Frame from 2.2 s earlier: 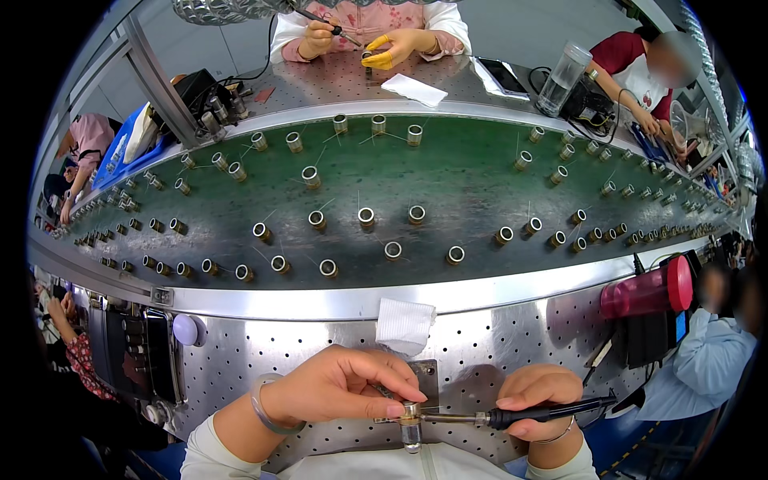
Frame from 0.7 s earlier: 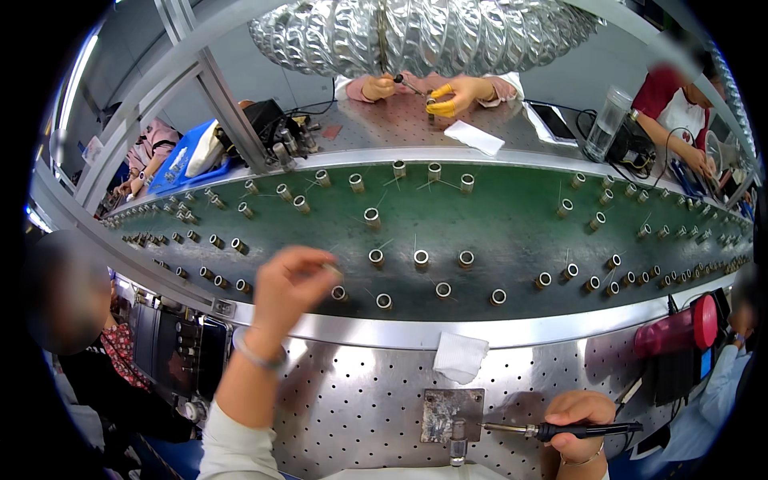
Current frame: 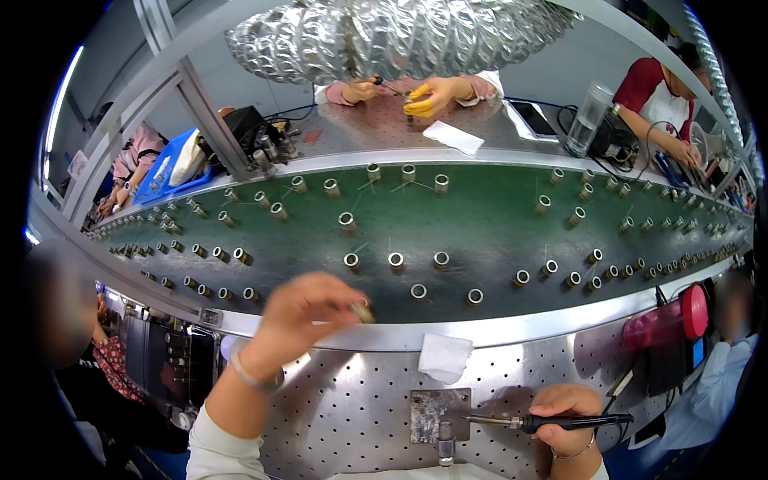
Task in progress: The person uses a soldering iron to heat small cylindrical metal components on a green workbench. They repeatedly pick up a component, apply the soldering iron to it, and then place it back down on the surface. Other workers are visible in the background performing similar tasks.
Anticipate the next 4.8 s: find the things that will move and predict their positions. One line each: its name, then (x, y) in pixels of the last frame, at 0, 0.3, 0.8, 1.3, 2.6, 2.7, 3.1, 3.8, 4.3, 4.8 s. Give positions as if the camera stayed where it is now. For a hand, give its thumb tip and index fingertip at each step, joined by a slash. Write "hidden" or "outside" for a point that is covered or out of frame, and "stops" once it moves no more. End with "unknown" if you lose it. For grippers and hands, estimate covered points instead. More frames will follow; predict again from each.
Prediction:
black-handled soldering iron: (546, 422) (542, 424) (536, 438) (534, 437) (539, 436) (538, 436) (536, 437) (534, 439) (551, 426) (544, 418)
small metal cylinder: (362, 313) (446, 424) (448, 433) (447, 429) (449, 427) (448, 428) (448, 428) (449, 427) (445, 419) (328, 342)
left hand: (352, 325)/(360, 302) (427, 429)/(452, 409) (430, 439)/(439, 429) (426, 440)/(435, 433) (424, 435)/(454, 414) (425, 434)/(453, 418) (428, 437)/(454, 417) (429, 434)/(454, 418) (431, 428)/(453, 407) (257, 253)/(250, 234)
right hand: (534, 432)/(537, 413) (533, 434)/(536, 414) (523, 446)/(526, 423) (520, 448)/(525, 426) (529, 445)/(532, 424) (526, 448)/(528, 425) (522, 447)/(526, 425) (522, 449)/(528, 427) (545, 435)/(547, 414) (535, 425)/(537, 406)

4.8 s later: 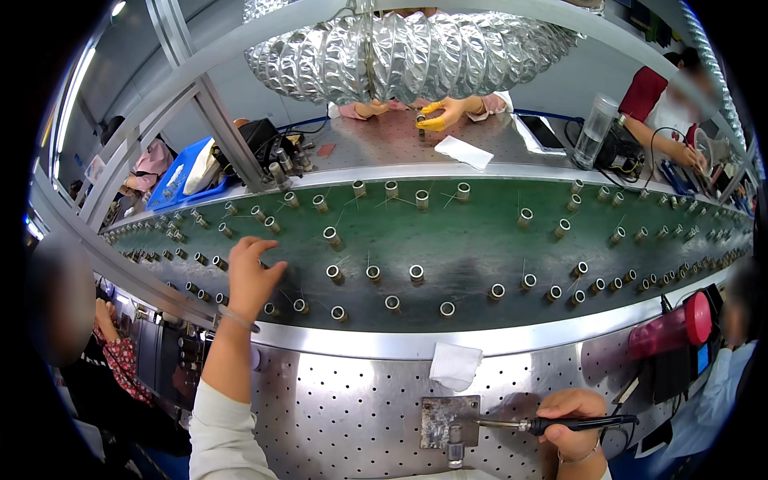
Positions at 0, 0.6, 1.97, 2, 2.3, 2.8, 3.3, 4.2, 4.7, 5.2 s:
black-handled soldering iron: (552, 425) (553, 429) (542, 446) (541, 446) (542, 445) (553, 437) (544, 443) (543, 446) (542, 447) (548, 442)
small metal cylinder: (347, 348) (260, 267) stops
small metal cylinder: (335, 274) (452, 421) (455, 436) stops
left hand: (275, 262)/(270, 244) (438, 426)/(462, 410) (438, 440)/(459, 429) (439, 438)/(463, 425) (439, 439)/(465, 423) (439, 442)/(465, 420) (443, 437)/(470, 423) (442, 441)/(466, 425) stops
right hand: (543, 432)/(545, 413) (548, 435)/(549, 418) (527, 456)/(533, 434) (526, 456)/(533, 434) (526, 455)/(534, 434) (547, 446)/(550, 426) (533, 454)/(537, 433) (530, 456)/(535, 435) (527, 459)/(535, 436) (538, 451)/(544, 431)

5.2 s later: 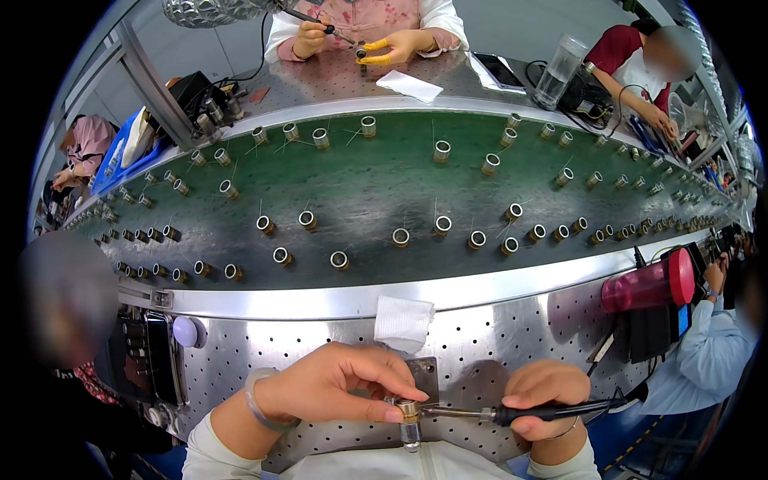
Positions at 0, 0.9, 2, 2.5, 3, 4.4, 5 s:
black-handled soldering iron: (518, 415) (521, 394) (514, 419) (513, 419) (512, 419) (513, 417) hidden
small metal cylinder: (408, 410) (177, 229) stops
small metal cylinder: (264, 224) (260, 225) (412, 414) (410, 412) (405, 414) hidden (406, 412)
left hand: (393, 420)/(420, 398) (263, 238)/(260, 217) (391, 423)/(403, 414) (389, 422)/(406, 412) (392, 415)/(418, 397) unknown
right hand: (508, 425)/(512, 402) (511, 402)/(513, 382) (499, 432)/(504, 407) stops

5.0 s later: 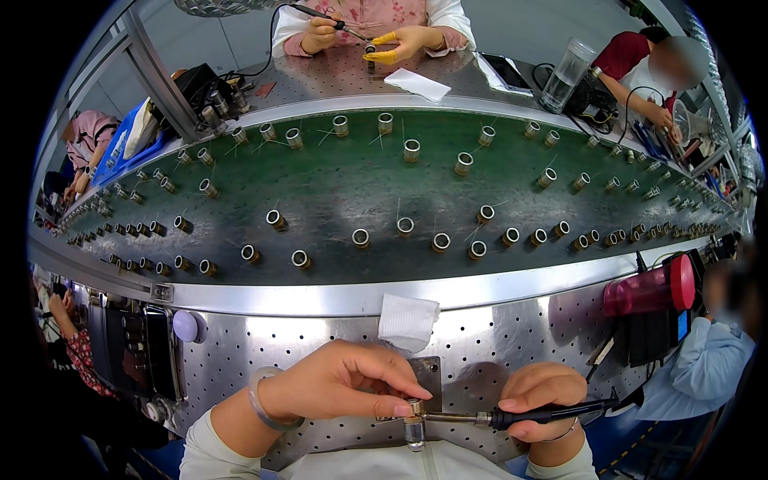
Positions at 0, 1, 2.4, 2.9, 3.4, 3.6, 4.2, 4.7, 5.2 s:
black-handled soldering iron: hidden (528, 398) (516, 417) (517, 416) (515, 418) (516, 417) (522, 412) (515, 416) (527, 410)
small metal cylinder: (414, 410) (186, 215) (194, 220) stops
small metal cylinder: (276, 218) (276, 218) (413, 412) stops
left hand: (399, 417)/(426, 396) (207, 226)/(199, 206) (397, 418)/(409, 410) (394, 420)/(406, 413) (396, 413)/(424, 395) (397, 413)/(425, 395) (397, 413)/(425, 395) (397, 418)/(426, 397) (399, 410)/(422, 386)

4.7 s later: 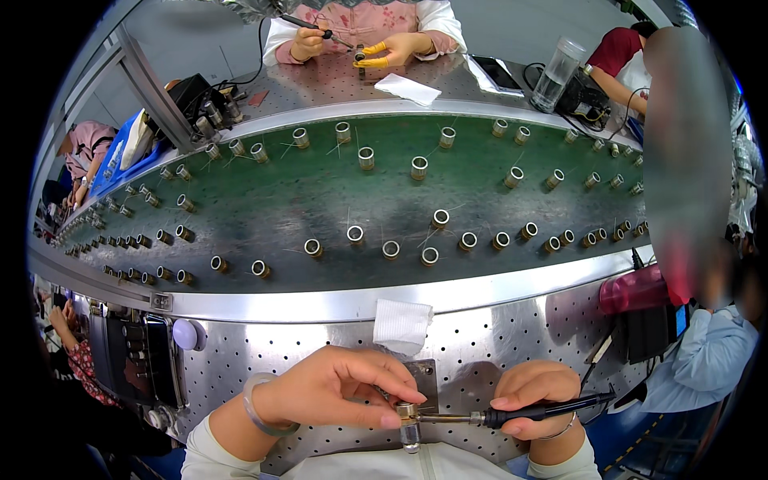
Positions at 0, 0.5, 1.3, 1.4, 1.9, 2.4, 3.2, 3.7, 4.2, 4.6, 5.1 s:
black-handled soldering iron: (510, 416) (523, 410) (513, 416) (513, 416) (513, 417) (511, 423) (513, 419) (523, 409) (519, 395) (524, 394) (517, 410)
small metal cylinder: (408, 413) (408, 410) (410, 412) (410, 412) (409, 412) (408, 412) (410, 413) (406, 414) (303, 349) (235, 288) (182, 225)
small metal cylinder: (313, 247) (313, 247) (313, 247) (313, 247) (313, 247) (313, 247) (313, 247) (313, 247) (313, 247) (346, 314) (410, 417)
left hand: (392, 421)/(421, 400) (395, 413)/(417, 389) (397, 417)/(424, 397) (394, 417)/(422, 396) (398, 422)/(425, 399) (394, 421)/(421, 399) (395, 418)/(422, 397) (397, 418)/(424, 396) (194, 231)/(189, 214) (282, 262)/(272, 240) (392, 418)/(421, 399)
right hand: (498, 428)/(502, 405) (517, 421)/(516, 397) (499, 428)/(502, 403) (499, 428)/(502, 403) (500, 430)/(504, 405) (496, 436)/(504, 411) (497, 430)/(504, 406) (516, 418)/(518, 396) (511, 403)/(512, 383) (513, 405)/(515, 383) (508, 421)/(509, 398)

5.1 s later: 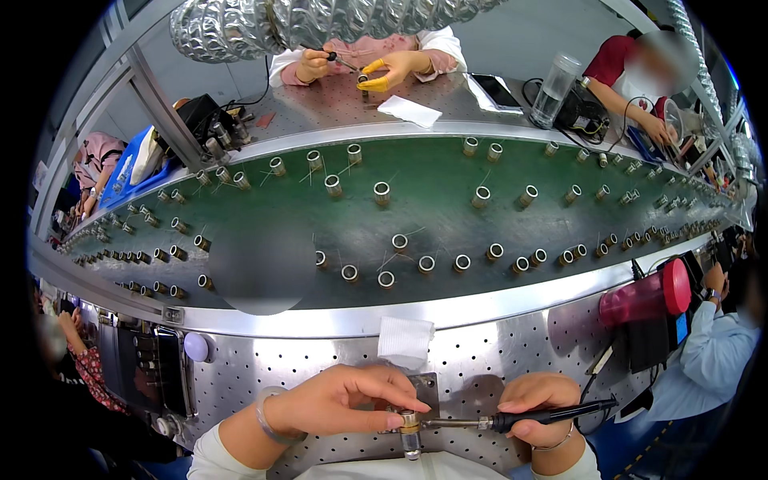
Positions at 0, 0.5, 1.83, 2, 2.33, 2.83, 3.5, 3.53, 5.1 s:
left hand: (396, 427)/(423, 410) (396, 431)/(406, 422) (396, 424)/(421, 407) (396, 425)/(422, 406) (397, 430)/(424, 406) (395, 430)/(422, 404) (398, 429)/(417, 413) (398, 429)/(414, 416) (396, 429)/(423, 408)

